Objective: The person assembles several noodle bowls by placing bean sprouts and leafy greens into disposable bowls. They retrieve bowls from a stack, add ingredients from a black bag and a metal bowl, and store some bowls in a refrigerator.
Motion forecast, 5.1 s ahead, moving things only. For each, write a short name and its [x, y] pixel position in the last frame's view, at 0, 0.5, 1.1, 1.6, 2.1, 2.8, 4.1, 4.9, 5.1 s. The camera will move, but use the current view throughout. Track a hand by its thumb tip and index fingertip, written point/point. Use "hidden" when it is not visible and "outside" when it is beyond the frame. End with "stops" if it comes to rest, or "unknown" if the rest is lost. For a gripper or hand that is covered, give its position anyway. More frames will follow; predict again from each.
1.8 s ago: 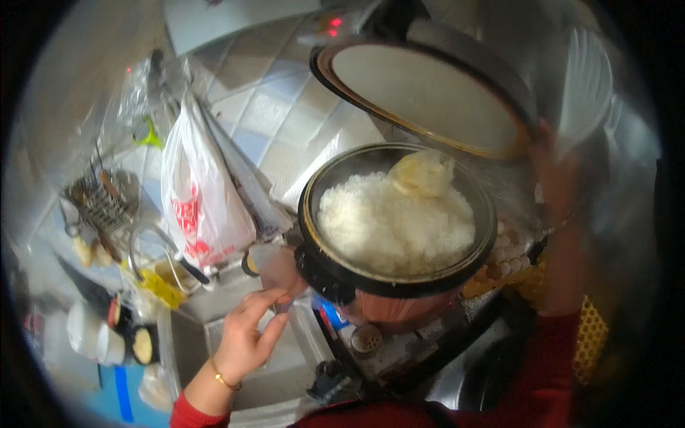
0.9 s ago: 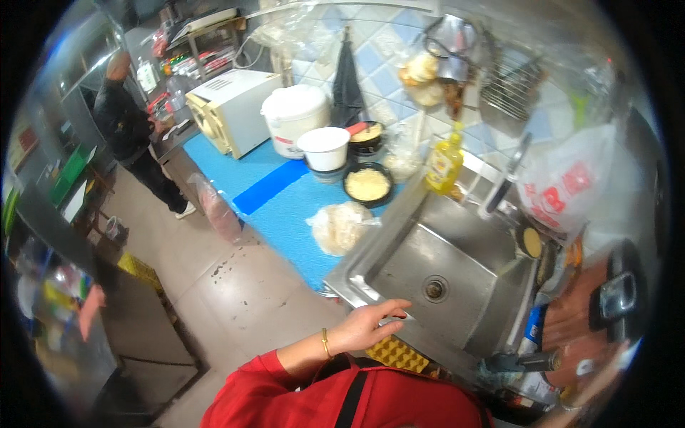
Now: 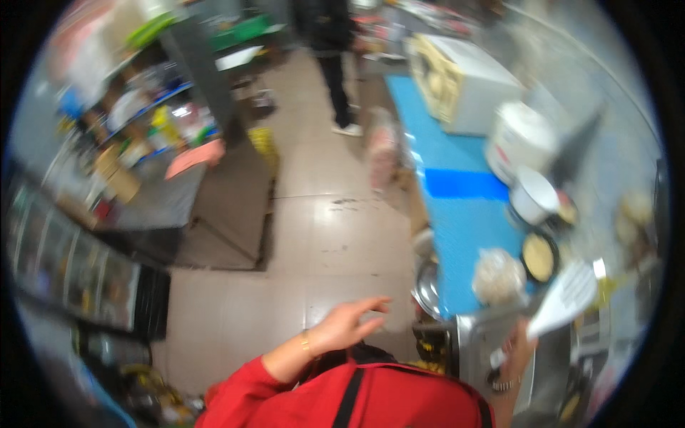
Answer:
white slotted rice spatula: [554, 310] [516, 274] [560, 199] [541, 201] [509, 258] [537, 263] [549, 254] [469, 198] [469, 198]
white plastic bowl: [533, 197] [533, 197] [533, 197] [533, 197] [533, 197] [522, 167] [404, 193] [269, 164] [242, 170]
left hand: [379, 321]/[387, 300] [324, 234]/[333, 218] [369, 202]/[375, 185] [384, 200]/[387, 185] [477, 178]/[474, 187] [494, 162]/[495, 166] [375, 207]/[376, 210] [256, 194]/[256, 199] [233, 201]/[234, 204]
right hand: [521, 321]/[521, 329] [486, 271]/[484, 279] [549, 221]/[564, 220] [561, 208]/[561, 206] [522, 276]/[527, 265] [541, 285]/[549, 278] [544, 271]/[552, 270] [451, 112]/[450, 109] [358, 91]/[357, 92]

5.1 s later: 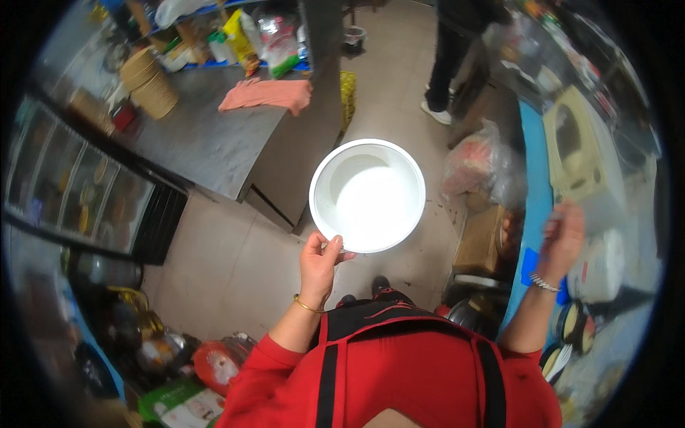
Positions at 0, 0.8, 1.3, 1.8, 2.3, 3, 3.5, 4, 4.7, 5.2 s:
white plastic bowl: [367, 196] [177, 235] [118, 245] [98, 243] [98, 216] [140, 114] hidden hidden hidden hidden
left hand: [338, 235]/[336, 237] [193, 273]/[199, 278] [127, 278]/[132, 277] [98, 266]/[102, 269] [92, 239]/[97, 234] [99, 233]/[102, 237] [88, 320]/[91, 316] [91, 363]/[92, 360] [77, 386]/[81, 396] [61, 373]/[62, 373]
right hand: [569, 208]/[562, 200] [227, 192]/[228, 192] [134, 220]/[143, 221] [103, 219]/[110, 221] [106, 202]/[112, 208] [149, 112]/[156, 118] [88, 236]/[92, 238] [85, 314]/[85, 315] [83, 336]/[83, 336] [76, 375]/[77, 378]

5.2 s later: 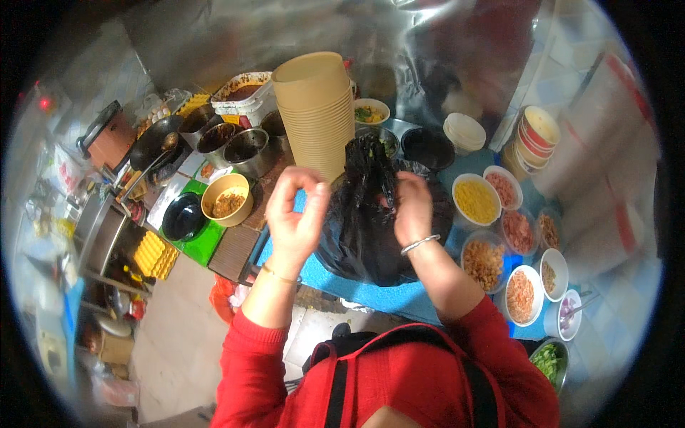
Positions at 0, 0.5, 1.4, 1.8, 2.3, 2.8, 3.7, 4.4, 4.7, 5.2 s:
white plastic bowl: hidden hidden hidden hidden hidden hidden [468, 90] [288, 226] [298, 259] [317, 250]
black plastic bag of bean sprouts: [372, 223] [371, 226] [374, 223] [369, 231] [374, 220] [386, 210] [377, 214] stops
left hand: [325, 183]/[318, 189] [310, 252]/[305, 231] [340, 214]/[335, 200] [300, 194]/[300, 193] [363, 278]/[357, 228] [379, 239]/[370, 212] [363, 203]/[344, 187] [247, 251]/[259, 235] [250, 279]/[266, 267] [282, 271]/[286, 259]
right hand: [403, 181]/[398, 175] [424, 222]/[422, 216] [415, 171]/[403, 159] [411, 171]/[407, 170] [427, 166]/[420, 163] [389, 224]/[385, 214] [480, 120]/[475, 115] [389, 186]/[389, 173] [380, 195]/[387, 167] [393, 208]/[385, 173]

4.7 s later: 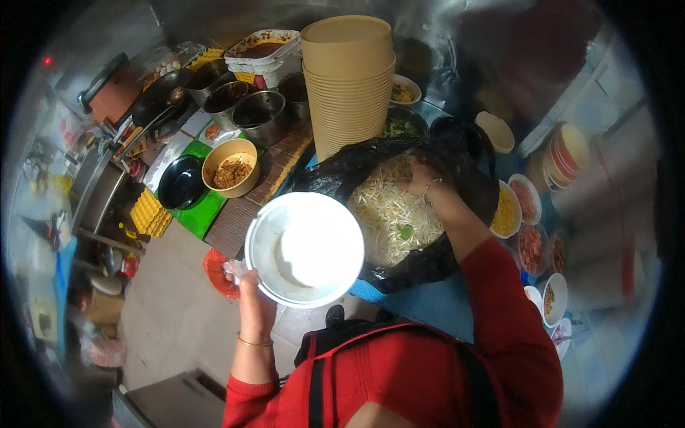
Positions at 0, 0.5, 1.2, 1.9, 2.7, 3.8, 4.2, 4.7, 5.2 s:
white plastic bowl: [305, 249] [329, 242] [386, 204] [375, 198] [372, 191] [457, 250] [434, 267] [435, 267] [474, 275]
handful of bean sprouts: hidden hidden [403, 192] [375, 202] [373, 194] [454, 254] [432, 273] [435, 271] [475, 277]
left hand: [250, 268]/[267, 252] [286, 263]/[292, 247] [371, 204]/[345, 195] [345, 216]/[341, 200] [338, 205]/[346, 196] [428, 261]/[434, 244] [401, 286]/[399, 270] [407, 282]/[413, 265] [460, 289]/[456, 268]
right hand: [401, 183]/[412, 153] [411, 197]/[408, 158] [408, 201]/[399, 183] [409, 209]/[407, 185] [443, 187]/[446, 174] [502, 417]/[493, 416] [512, 378]/[514, 379] [485, 414]/[495, 414] [485, 402]/[500, 398]

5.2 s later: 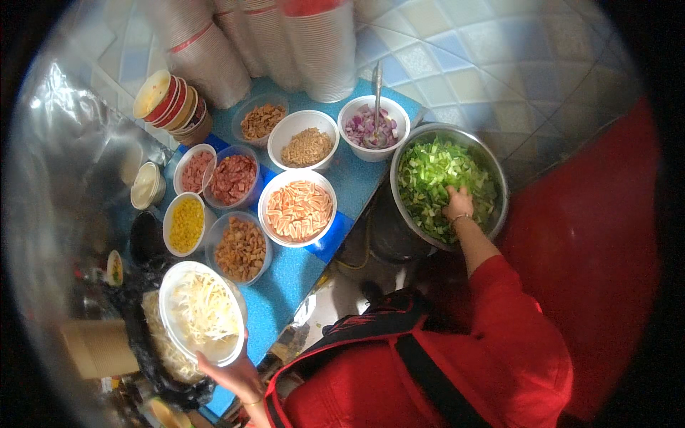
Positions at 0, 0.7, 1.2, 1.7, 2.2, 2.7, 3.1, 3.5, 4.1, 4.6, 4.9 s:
white plastic bowl: [202, 314] [331, 207] [291, 249] [267, 324] [271, 327] [272, 318] [273, 295] [268, 280] [259, 254] [257, 254] [263, 259]
clear tub of orange-brown meat pieces: [239, 248] [239, 248] [239, 248] [239, 248] [251, 237] [244, 207] [239, 166] [225, 170] stops
clear tub of red sausage slices: [232, 178] [232, 178] [232, 178] [232, 178] [232, 178] [232, 178] [231, 127] [221, 125] stops
white bowl of ham strips: [298, 208] [298, 208] [298, 208] [298, 208] [298, 208] [298, 208] [298, 208] [294, 208] [266, 180] stops
handful of leafy greens: hidden [470, 138] [269, 267] [269, 322] [274, 326] [276, 317] [276, 294] [269, 279] [258, 254] [253, 262] [249, 264]
handful of bean sprouts: [205, 310] [332, 212] [262, 252] [246, 330] [252, 335] [257, 328] [256, 305] [251, 288] hidden hidden hidden
left hand: [195, 352]/[196, 329] [294, 230]/[298, 216] [263, 283]/[270, 266] [250, 352]/[257, 337] [256, 353]/[262, 342] [261, 347]/[266, 335] [259, 321]/[261, 308] [254, 303]/[254, 292] [245, 280]/[243, 275] [258, 283]/[255, 286] [251, 328]/[253, 320]
right hand: [445, 212]/[449, 188] [459, 146]/[466, 133] [288, 244]/[260, 236] [236, 308]/[232, 305] [273, 241]/[276, 249] [260, 224]/[258, 225] [243, 175]/[244, 183] [313, 237]/[296, 223] [271, 203]/[259, 193] [258, 253]/[251, 245] [232, 242]/[233, 240]

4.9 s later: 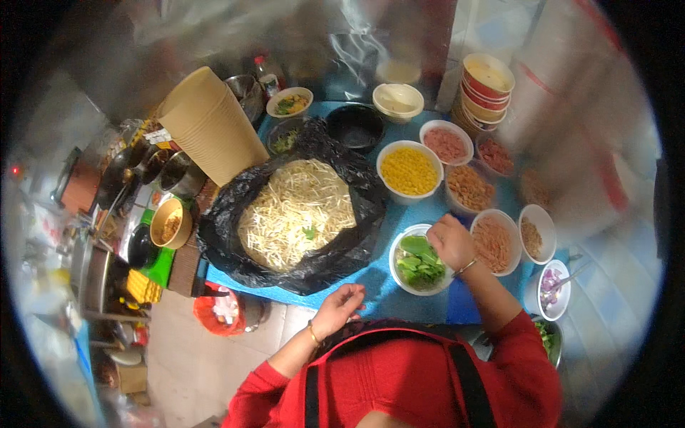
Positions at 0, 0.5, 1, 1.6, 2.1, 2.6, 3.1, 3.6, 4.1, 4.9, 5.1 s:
small stack of cream disposable bowls: [398, 101] [399, 98] [406, 96] [205, 247] [193, 302] [192, 294] [200, 275] [219, 238] [273, 222] [277, 227] [250, 224]
handful of bean sprouts: hidden hidden hidden hidden hidden hidden hidden [310, 213] [279, 224] [283, 229] [257, 225]
left hand: [361, 296]/[363, 289] [241, 282]/[242, 271] [241, 275]/[240, 263] [196, 276]/[203, 255] [197, 331]/[199, 317] [192, 324]/[194, 308] [195, 309]/[192, 295] [213, 252]/[193, 232] [252, 239]/[251, 223] [256, 246]/[258, 231] [229, 246]/[231, 233]
right hand: [430, 237]/[431, 235] [402, 121]/[400, 118] [413, 110]/[413, 107] [264, 246]/[248, 233] [268, 224]/[273, 196] [277, 231]/[277, 218] [311, 229]/[289, 202] [322, 213]/[310, 194] [290, 209]/[277, 183] [292, 214]/[282, 205] [301, 188]/[296, 180]

